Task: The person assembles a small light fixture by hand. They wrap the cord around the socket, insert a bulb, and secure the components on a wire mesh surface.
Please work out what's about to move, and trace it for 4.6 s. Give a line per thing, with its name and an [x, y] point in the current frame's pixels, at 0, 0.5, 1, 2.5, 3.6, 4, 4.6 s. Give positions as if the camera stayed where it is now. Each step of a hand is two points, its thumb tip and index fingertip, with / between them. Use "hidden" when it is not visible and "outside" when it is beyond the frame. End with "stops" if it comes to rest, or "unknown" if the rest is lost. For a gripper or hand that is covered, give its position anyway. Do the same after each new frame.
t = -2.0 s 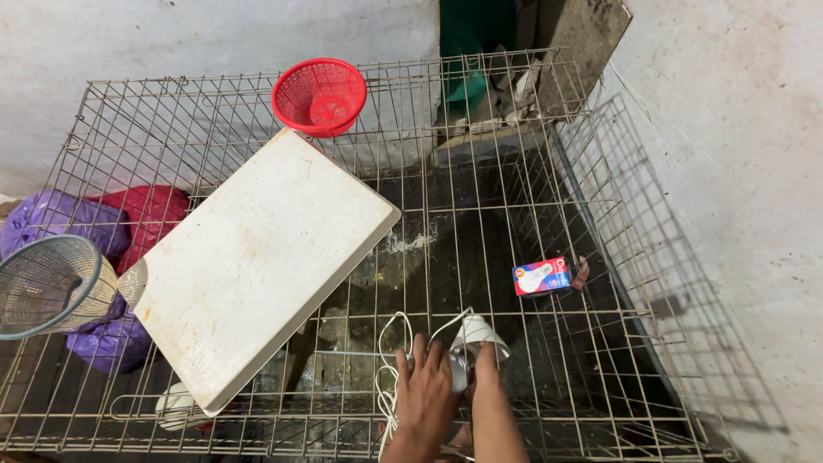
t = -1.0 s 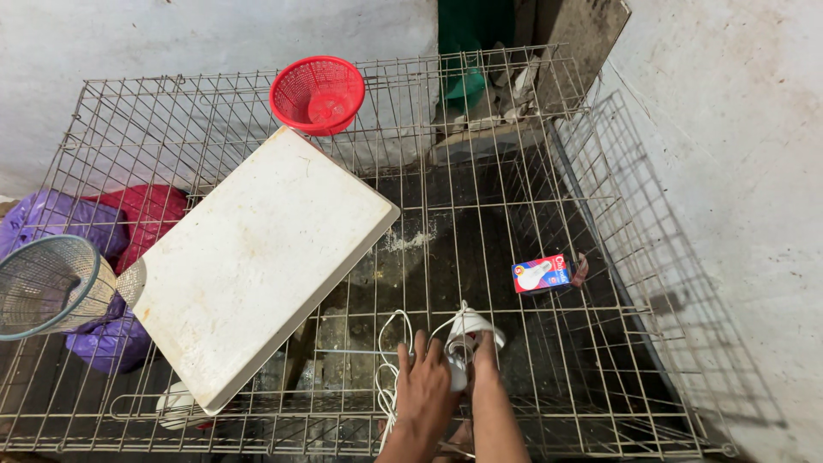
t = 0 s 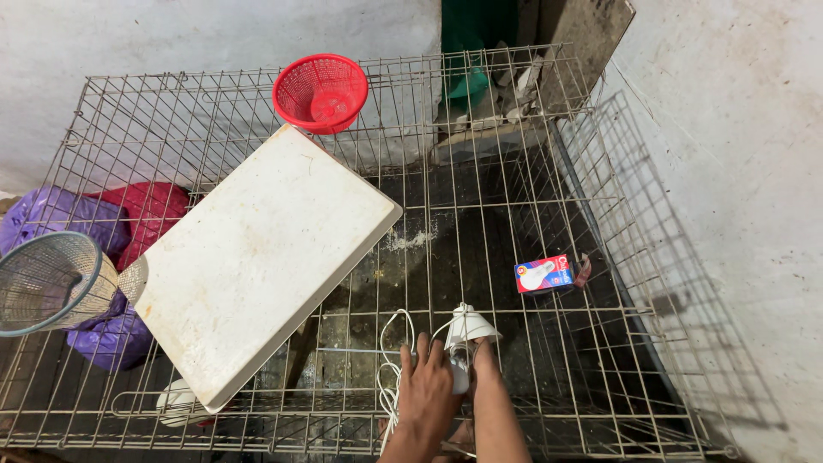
silver reflector bulb: [459, 373] [465, 370] [466, 370] [466, 355] stops
left hand: [451, 395]/[440, 358] [458, 384]/[444, 352] [466, 386]/[436, 361] [467, 372]/[446, 329] [467, 370]/[444, 324] [466, 368]/[444, 340] [467, 375]/[449, 325]
right hand: [474, 319]/[455, 327] [479, 341]/[459, 342] [479, 348]/[460, 347] [478, 314]/[462, 322] [471, 321]/[462, 330] [465, 324]/[459, 336] [468, 327]/[461, 342]

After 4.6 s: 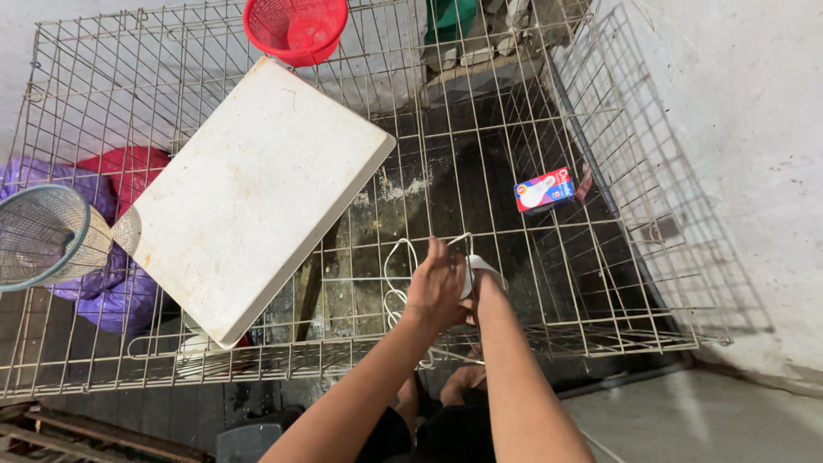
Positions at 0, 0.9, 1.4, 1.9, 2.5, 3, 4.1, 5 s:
white lamp socket with shade and cord: [481, 270] [484, 272] [489, 266] [474, 265] [479, 272] [483, 276] [463, 252] [460, 259]
left hand: [471, 299]/[451, 254] [461, 300]/[452, 256] [469, 308]/[452, 266] [476, 305]/[442, 272] [469, 301]/[457, 258] [482, 309]/[450, 274] [465, 311]/[453, 269] [456, 306]/[448, 265]

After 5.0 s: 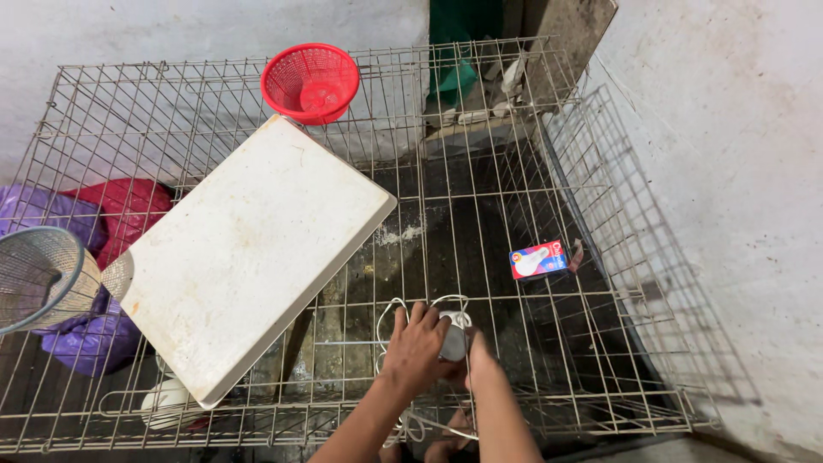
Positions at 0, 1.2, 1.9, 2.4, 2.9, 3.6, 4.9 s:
white lamp socket with shade and cord: [457, 323] [433, 314] stops
silver reflector bulb: [451, 342] [452, 344] [406, 298] [340, 328] [347, 335] [346, 329] [341, 326]
red and blue bulb box: [539, 260] [539, 260] [539, 260] [539, 260] [539, 260] [539, 260] [535, 277]
left hand: [449, 367]/[443, 323] [461, 380]/[438, 327] [435, 307]/[412, 281] [361, 346]/[332, 315] [359, 357]/[337, 312] [349, 351]/[329, 295] [518, 285]/[530, 257]
right hand: [465, 326]/[443, 336] [465, 332]/[463, 331] [474, 333]/[475, 327] [468, 327]/[465, 322] [492, 325]/[489, 318] [569, 245]/[563, 242] [547, 282]/[560, 276]

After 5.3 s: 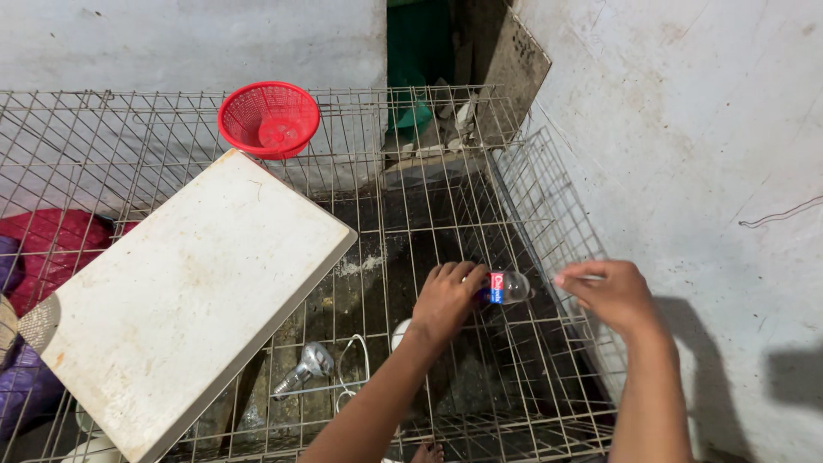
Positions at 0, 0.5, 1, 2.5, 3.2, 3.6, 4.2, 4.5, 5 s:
white lamp socket with shade and cord: [403, 336] [403, 336] [403, 336] [434, 325] [429, 330] [421, 330] [427, 323] [424, 329] [443, 346]
red and blue bulb box: [489, 287] [457, 275] [396, 265] stops
clear glass bulb: [516, 287] [502, 267] [590, 249] hidden hidden hidden hidden hidden hidden
left hand: [472, 302]/[484, 270] [443, 285]/[454, 253] [382, 293]/[385, 249] [425, 329]/[425, 325] [424, 324]/[418, 337] [395, 328]/[391, 302] [408, 337]/[412, 331] [398, 348]/[416, 334] [415, 354]/[431, 342]
right hand: [551, 285]/[557, 278] [505, 280]/[512, 279] [632, 255]/[588, 234] [442, 334]/[444, 321] [440, 356]/[442, 339] [435, 322]/[439, 325] [441, 311]/[443, 321] [442, 307]/[445, 324] [452, 291]/[452, 309]

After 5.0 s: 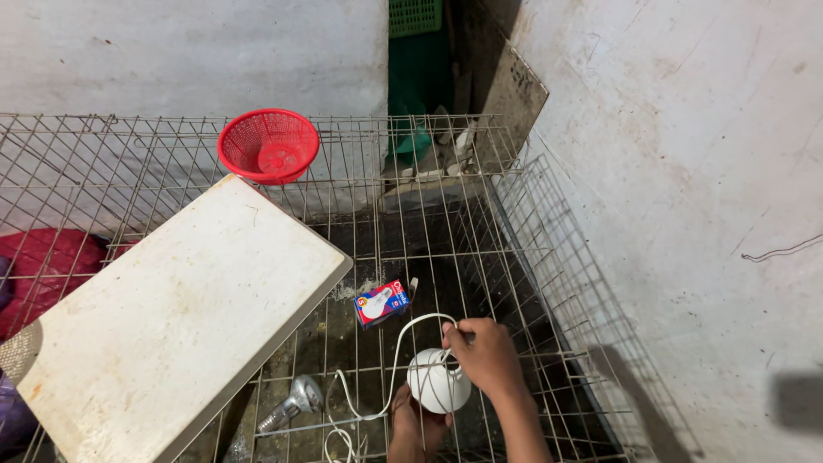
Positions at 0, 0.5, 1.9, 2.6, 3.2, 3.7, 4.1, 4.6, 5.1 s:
white lamp socket with shade and cord: [438, 379] [430, 373] [418, 393] [410, 391] [448, 323] [378, 439] [425, 323] [388, 408] [413, 350]
left hand: [411, 386]/[428, 373] [419, 390]/[429, 390] [415, 383]/[408, 406] [391, 369]/[397, 366] [421, 359]/[419, 351] [394, 359]/[386, 363] [379, 363]/[382, 359] [379, 346]/[377, 346] [388, 439]/[386, 406]
right hand: [447, 325]/[448, 343] [441, 334]/[449, 345] [468, 358]/[472, 362] [446, 399]/[446, 388] [484, 380]/[482, 382] [415, 377]/[418, 356] [404, 371]/[409, 361] [399, 366]/[403, 354] [418, 344]/[421, 350]

